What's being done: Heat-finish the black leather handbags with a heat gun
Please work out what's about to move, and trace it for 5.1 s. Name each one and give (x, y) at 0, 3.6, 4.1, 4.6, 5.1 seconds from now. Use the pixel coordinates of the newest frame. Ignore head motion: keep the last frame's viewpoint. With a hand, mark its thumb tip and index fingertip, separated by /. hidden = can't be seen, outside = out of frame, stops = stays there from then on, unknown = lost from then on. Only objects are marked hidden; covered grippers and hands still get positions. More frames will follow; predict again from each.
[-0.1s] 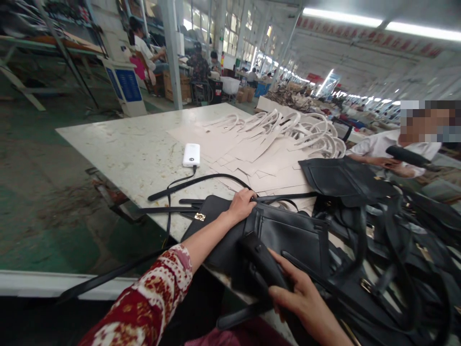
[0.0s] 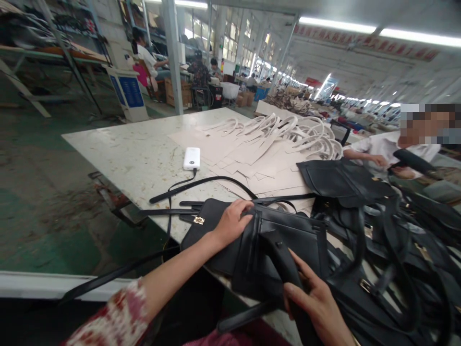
black heat gun: (284, 269) hidden (359, 253) (393, 271) (360, 240)
black leather handbag: hidden (317, 280) (317, 280) (351, 264) (336, 259)
left hand: (248, 219)/(252, 213) (319, 254)/(324, 233) (304, 249)/(317, 237) (331, 248)/(333, 236) (327, 244)/(326, 241)

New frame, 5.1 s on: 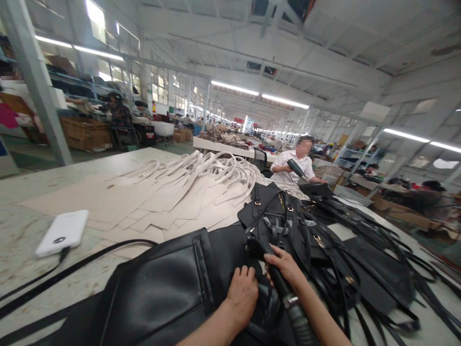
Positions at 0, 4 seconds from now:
black leather handbag: (263, 308) (151, 342)
left hand: (255, 289)/(255, 284) (201, 260)/(195, 267)

